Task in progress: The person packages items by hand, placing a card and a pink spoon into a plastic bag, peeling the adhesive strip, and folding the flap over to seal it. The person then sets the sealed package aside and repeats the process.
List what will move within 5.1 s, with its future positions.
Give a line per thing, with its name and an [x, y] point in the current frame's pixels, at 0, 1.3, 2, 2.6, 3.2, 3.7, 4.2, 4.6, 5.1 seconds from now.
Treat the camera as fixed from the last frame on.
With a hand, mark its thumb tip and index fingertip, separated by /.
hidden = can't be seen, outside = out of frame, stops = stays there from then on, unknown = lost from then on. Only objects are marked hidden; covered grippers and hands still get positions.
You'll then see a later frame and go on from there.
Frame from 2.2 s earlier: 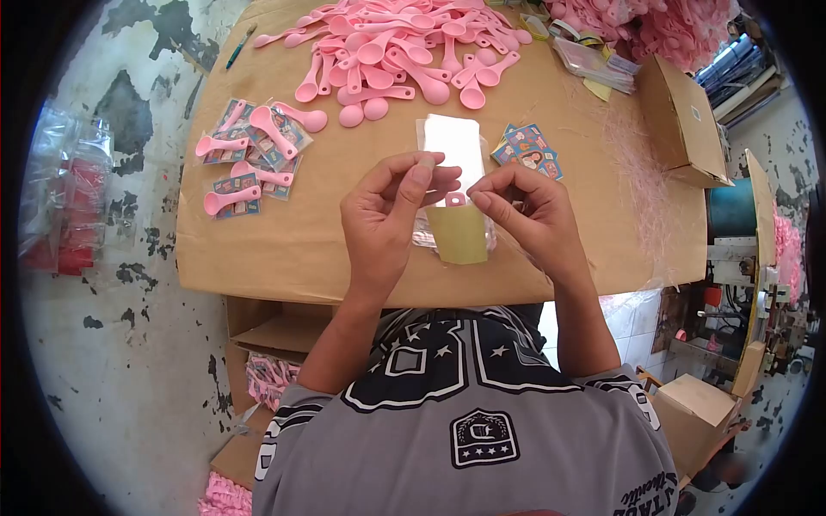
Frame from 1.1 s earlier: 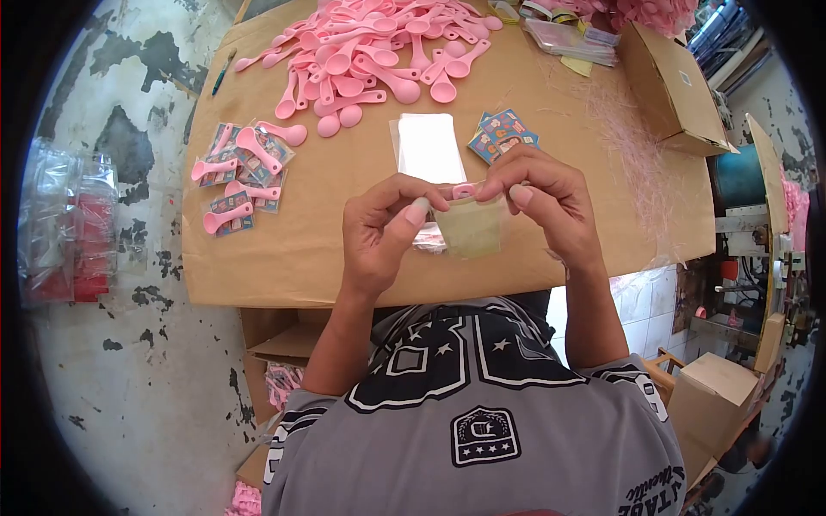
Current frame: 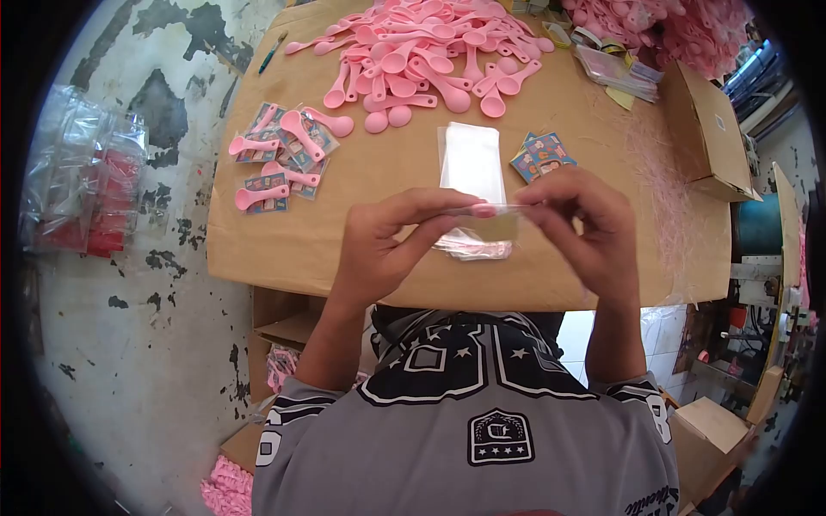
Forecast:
clear packet with card and pink spoon: [490, 219] [260, 183] [261, 170] stops
clear plastic bag: hidden hidden [431, 175] [415, 167] [483, 193] [481, 168] [458, 195] [414, 176] [363, 204]
blue picture card: [546, 159] [546, 159] [581, 163] [506, 201] [528, 198] [496, 173] [438, 198] [408, 175] [353, 198]
left hand: [449, 223]/[466, 197] [277, 192]/[279, 175] [446, 180]/[420, 181] [410, 163]/[416, 150] [484, 176]/[486, 157] [495, 183]/[495, 154] [452, 165]/[451, 119] [398, 144]/[413, 128] [320, 164]/[339, 148]
right hand: [532, 212]/[526, 197] [690, 166]/[697, 158] [574, 172]/[583, 175] [524, 210]/[521, 202] [538, 211]/[532, 197] [520, 186]/[516, 182] [483, 210]/[491, 207] [488, 212]/[487, 198] [542, 88]/[533, 80]

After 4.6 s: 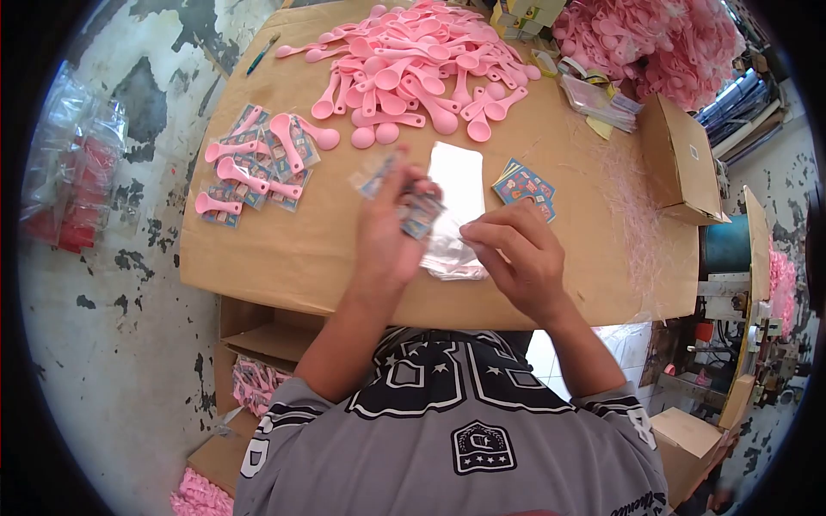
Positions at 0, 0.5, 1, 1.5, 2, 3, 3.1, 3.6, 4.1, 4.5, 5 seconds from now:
clear plastic bag: [403, 196] [348, 219] [348, 189] [407, 200] [434, 210] [460, 234] [462, 241] [475, 246] [460, 233] [467, 237] [488, 251]
blue picture card: [403, 196] [342, 214] [329, 185] [391, 187] [428, 206] [463, 243] [463, 250] [475, 254] [461, 239] [469, 240] [488, 254]
pink plastic spoon: [505, 104] [501, 112] [519, 142] [428, 208] [431, 194] [470, 233] [470, 233] [471, 232] [472, 232] [472, 231] [386, 185]
left hand: [390, 162]/[405, 147] [309, 177]/[329, 162] [279, 164]/[297, 145] [364, 158]/[392, 137] [425, 167]/[451, 156] [487, 213]/[486, 183] [496, 218]/[492, 179] [501, 242]/[498, 183] [472, 215]/[479, 190] [476, 214]/[484, 197] [477, 241]/[480, 221]
right hand: [476, 236]/[478, 223] [528, 115]/[520, 107] [542, 166]/[545, 157] [476, 244]/[470, 224] [480, 259]/[492, 227] [509, 221]/[526, 182] [528, 208]/[545, 178] [532, 187]/[535, 176] [522, 211]/[511, 199] [521, 217]/[515, 204] [519, 244]/[517, 240]

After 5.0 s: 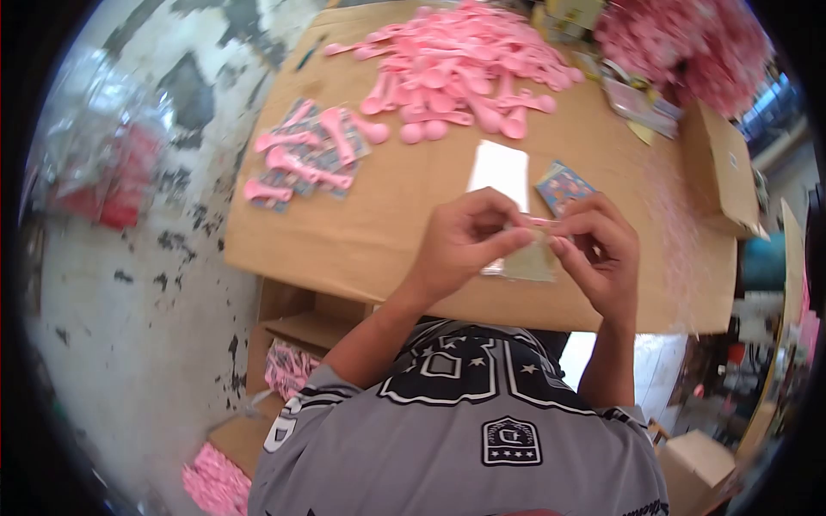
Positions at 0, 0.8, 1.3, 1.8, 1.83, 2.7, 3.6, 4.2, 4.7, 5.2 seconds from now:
clear plastic bag: [529, 250] [311, 118] stops
blue picture card: [529, 253] [313, 118] stops
pink plastic spoon: [436, 183] [309, 117] stops
clear plastic bag: hidden hidden [489, 197] [425, 155] [425, 156] [508, 209] [494, 184] [502, 181] [506, 215] [465, 201]
blue picture card: [567, 190] [567, 190] [589, 197] [581, 194] [571, 196] [540, 224] [494, 185] [510, 184] [506, 211] [457, 199]
left hand: [518, 236]/[521, 216] [423, 187]/[409, 180] [482, 193]/[461, 193] [435, 177]/[440, 180] [435, 177]/[440, 177] [512, 190]/[517, 174] [501, 192]/[509, 183] [530, 208]/[542, 190] [500, 180]/[487, 129] [472, 174]/[474, 146]
right hand: [557, 240]/[556, 235] [606, 212]/[620, 199] [594, 201]/[599, 206] [597, 200]/[592, 194] [588, 204]/[583, 197] [549, 233]/[544, 226] [534, 207]/[539, 210] [545, 202]/[550, 206] [524, 223]/[533, 212] [502, 232]/[520, 221]

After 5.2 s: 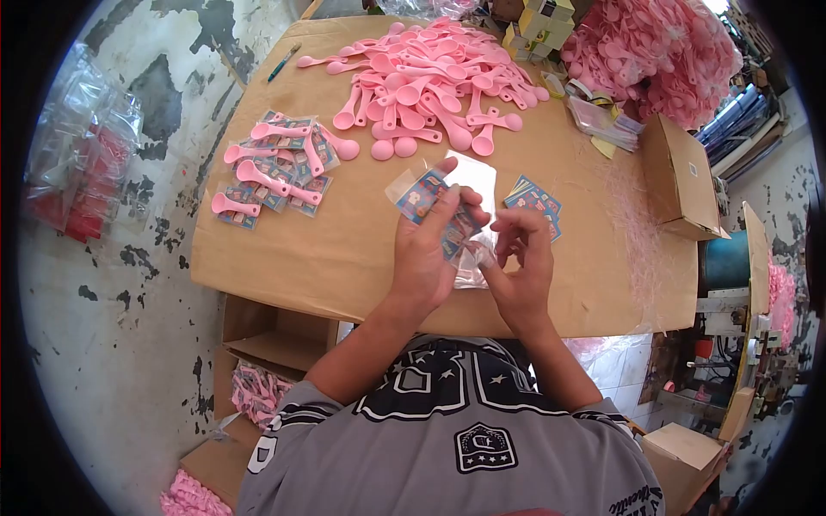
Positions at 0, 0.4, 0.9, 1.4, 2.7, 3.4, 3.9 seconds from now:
clear plastic bag: [441, 217] [394, 214] [392, 226] [391, 208] [448, 241] [495, 263] [489, 256]
blue picture card: [439, 214] [392, 211] [385, 218] [378, 200] [431, 227] [480, 247] [486, 266]
pink plastic spoon: [497, 121] [497, 121] [534, 100] [497, 236] [421, 216] [487, 238] hidden
left hand: [449, 190]/[450, 163] [384, 180]/[395, 166] [380, 193]/[393, 180] [358, 175]/[376, 152] [428, 198]/[448, 180] [460, 204]/[482, 193] [504, 237]/[506, 211]
right hand: [478, 246]/[496, 235] [519, 141]/[515, 127] [526, 134]/[520, 110] [533, 244]/[540, 243] [488, 270]/[503, 243] [502, 268]/[495, 246] [520, 245]/[546, 201]

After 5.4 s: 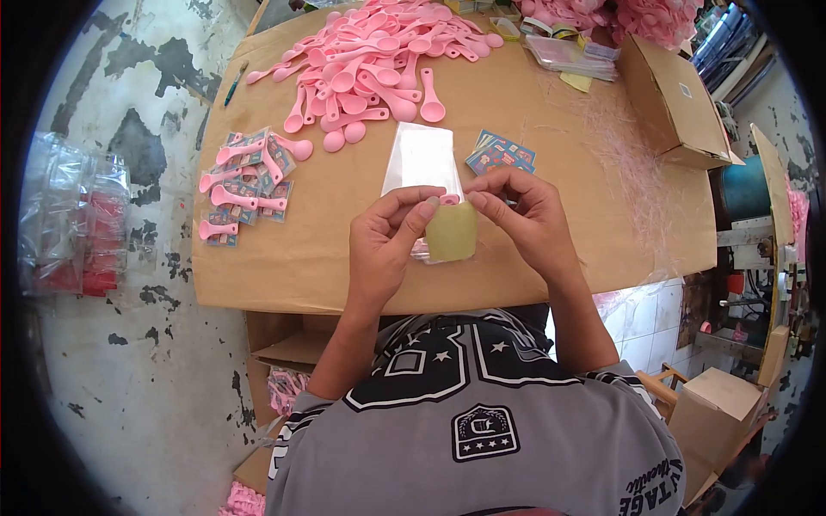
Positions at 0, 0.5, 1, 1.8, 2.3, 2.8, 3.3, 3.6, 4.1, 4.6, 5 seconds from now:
clear plastic bag: [450, 227] [466, 244] [412, 188] [245, 181] stops
blue picture card: [450, 231] [466, 246] [412, 188] [246, 182] stops
pink plastic spoon: [450, 222] [464, 235] [376, 212] [243, 181] stops
clear plastic bag: hidden hidden hidden [410, 187] [393, 176] [396, 184] [377, 176] [378, 179] [354, 174] [365, 175] [408, 184]
blue picture card: [502, 157] [502, 157] [502, 157] [507, 177] [614, 134] [601, 134] [615, 141] [541, 125] [539, 129] [487, 200] [469, 191]
left hand: [430, 206]/[438, 186] [428, 222]/[435, 217] [375, 215]/[375, 186] [390, 194]/[372, 196] [371, 185]/[358, 191] [375, 188]/[367, 190] [363, 177]/[360, 183] [364, 178]/[362, 185] [356, 180]/[358, 170] [362, 171]/[367, 157] [413, 174]/[412, 157]
right hand: [478, 199]/[470, 192] [497, 217]/[491, 224] [508, 184]/[509, 166] [518, 183]/[538, 178] [621, 144]/[627, 150] [616, 142]/[615, 147] [626, 152]/[630, 151] [561, 135]/[568, 135] [562, 137]/[571, 138] [516, 192]/[513, 193] [499, 203]/[492, 186]

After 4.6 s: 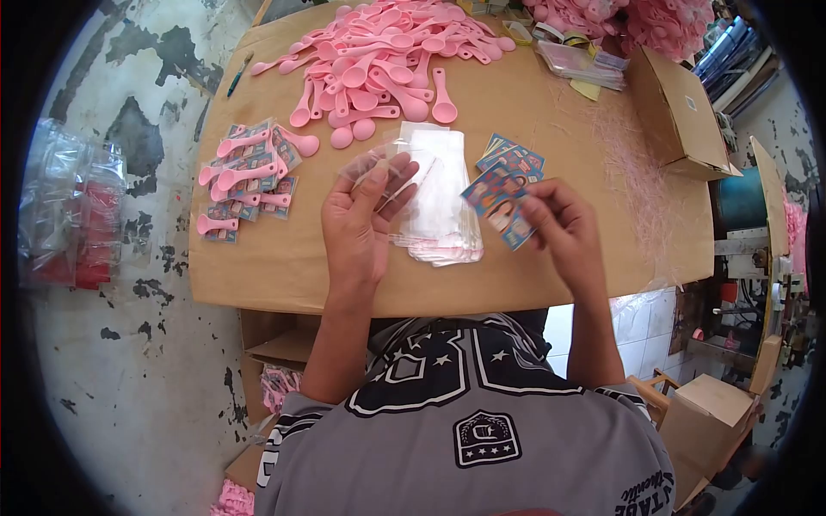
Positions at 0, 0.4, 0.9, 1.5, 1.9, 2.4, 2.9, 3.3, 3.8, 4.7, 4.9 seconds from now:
clear plastic bag: [378, 174] [422, 185] [427, 190] [442, 199] [442, 174] [432, 204] [398, 206] [367, 211] [359, 196] [366, 174] [373, 176]
blue picture card: [501, 205] [483, 195] [485, 199] [460, 193] [448, 171] [429, 201] [399, 205] [363, 206] [350, 191] [352, 166] [359, 166]
pink plastic spoon: [441, 98] [441, 98] [441, 98] [441, 98] [441, 98] [441, 98] [441, 98] [441, 98] [487, 104] [451, 201] [445, 203]
left hand: [377, 170]/[381, 155] [429, 176]/[427, 158] [435, 178]/[434, 160] [443, 178]/[444, 160] [468, 195]/[472, 181] [416, 174]/[403, 129] [379, 170]/[400, 159] [325, 177]/[353, 164] [305, 164]/[329, 153] [303, 149]/[335, 121] [312, 149]/[342, 120]
right hand: [530, 199]/[526, 199] [513, 209]/[506, 191] [516, 209]/[510, 191] [499, 213]/[500, 203] [486, 198]/[489, 187] [458, 220]/[467, 222] [440, 231]/[443, 220] [467, 97]/[453, 79] [506, 105]/[503, 93] [493, 219]/[487, 208] [492, 219]/[487, 211]

